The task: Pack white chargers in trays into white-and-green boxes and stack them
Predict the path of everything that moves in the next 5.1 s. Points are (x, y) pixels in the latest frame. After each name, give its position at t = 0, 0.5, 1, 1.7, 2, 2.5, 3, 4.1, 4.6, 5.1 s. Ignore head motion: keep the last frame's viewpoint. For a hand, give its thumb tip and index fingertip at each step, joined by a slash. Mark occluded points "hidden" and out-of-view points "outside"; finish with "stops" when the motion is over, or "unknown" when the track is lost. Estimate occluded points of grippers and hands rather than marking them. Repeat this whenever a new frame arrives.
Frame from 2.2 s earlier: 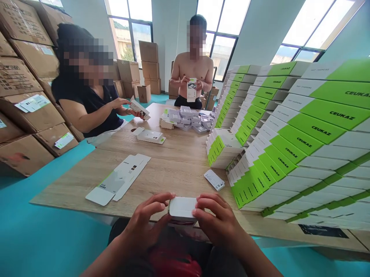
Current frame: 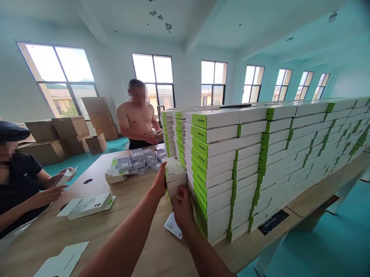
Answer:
white-and-green charger box: hidden hidden (93, 198) (101, 200) (111, 227) outside (83, 276) hidden outside hidden
white instruction card: hidden hidden hidden (176, 225) (174, 223) (169, 228) (119, 267) hidden hidden hidden
plastic tray with white charger: hidden hidden hidden hidden hidden hidden hidden hidden (115, 246) (111, 269)
left hand: (167, 161)/(175, 165) (162, 167)/(174, 171) (169, 183)/(170, 181) (110, 209)/(111, 197) (126, 223)/(124, 202) outside/(135, 251) outside/(124, 234) unknown
right hand: (175, 199)/(178, 190) (171, 215)/(171, 205) (170, 252)/(164, 255) (167, 258)/(162, 264) (173, 236)/(171, 229) (172, 218)/(172, 228) (121, 263)/(129, 264) (136, 180)/(139, 174) (113, 250)/(104, 253) outside/(100, 269)

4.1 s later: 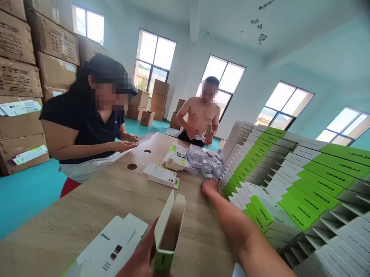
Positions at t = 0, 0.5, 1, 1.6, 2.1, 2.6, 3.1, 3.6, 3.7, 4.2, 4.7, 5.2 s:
plastic tray with white charger: hidden (180, 259) outside outside outside outside outside outside outside hidden hidden hidden
right hand: (197, 180)/(199, 174) (178, 264)/(167, 256) outside outside outside unknown

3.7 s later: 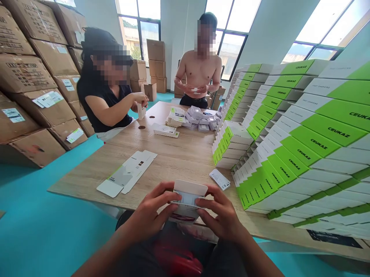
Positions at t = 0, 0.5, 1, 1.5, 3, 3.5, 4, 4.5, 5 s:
white-and-green charger box: (188, 202) (186, 206) (186, 205) (189, 206) (240, 127) stops
white-and-green charger box: hidden (164, 129) (164, 129) (164, 129) (169, 129) (171, 142) (176, 154) (183, 171) (181, 156)
white instruction card: hidden hidden hidden hidden (215, 181) (215, 178) (197, 177) hidden hidden
left hand: (174, 204)/(181, 202) (176, 208)/(177, 195) (179, 202)/(185, 198) (171, 210)/(181, 204) (177, 131)/(175, 127) (183, 139)/(178, 134) unknown
right hand: (201, 210)/(195, 205) (195, 216)/(194, 212) (196, 206)/(195, 207) (198, 216)/(194, 210) unknown

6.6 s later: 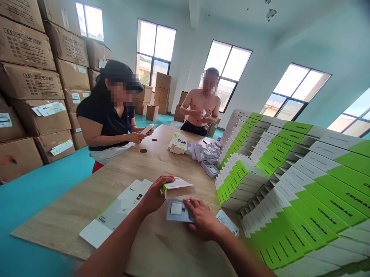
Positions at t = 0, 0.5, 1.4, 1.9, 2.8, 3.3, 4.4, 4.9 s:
white-and-green charger box: (178, 189) (193, 204) (213, 272) outside outside outside (255, 161) (255, 161)
plastic tray with white charger: (180, 210) (214, 221) (207, 260) hidden hidden hidden hidden hidden
left hand: (169, 191)/(175, 182) (180, 200)/(188, 193) outside/(191, 253) outside outside/(204, 271) outside/(196, 258) (216, 203)/(217, 201) (176, 156)/(173, 151)
right hand: (188, 230)/(183, 200) (221, 237)/(219, 209) outside/(216, 268) outside outside outside unknown

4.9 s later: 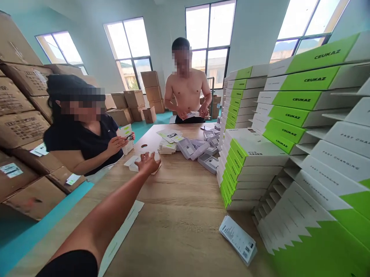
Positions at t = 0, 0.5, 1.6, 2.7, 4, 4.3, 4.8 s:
white-and-green charger box: (146, 161) (165, 190) (162, 244) (170, 242) (136, 232) (117, 258) outside
white instruction card: (238, 238) (238, 238) (220, 250) hidden hidden hidden hidden
plastic tray with white charger: hidden hidden hidden hidden (174, 210) (170, 244) outside
left hand: (163, 160)/(159, 155) (161, 203)/(174, 181) outside/(167, 212) outside/(171, 219) (129, 274)/(143, 207) outside/(130, 223) outside/(146, 251)

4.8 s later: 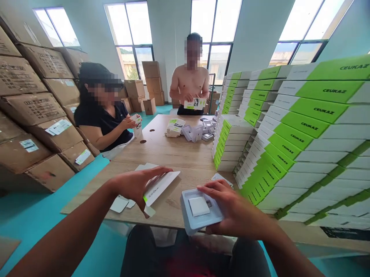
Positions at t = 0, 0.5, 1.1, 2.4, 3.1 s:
white-and-green charger box: (159, 189) (186, 188) (200, 209) (195, 216) (205, 185)
plastic tray with white charger: (201, 209) (201, 196) (199, 198) hidden hidden
left hand: (152, 216)/(173, 169) (179, 213)/(186, 174) (185, 212)/(183, 193) (186, 213)/(192, 209) (189, 192)/(193, 175)
right hand: (206, 232)/(195, 188) (194, 206)/(198, 171) (206, 210)/(211, 198) (205, 216)/(203, 214) (223, 198)/(217, 186)

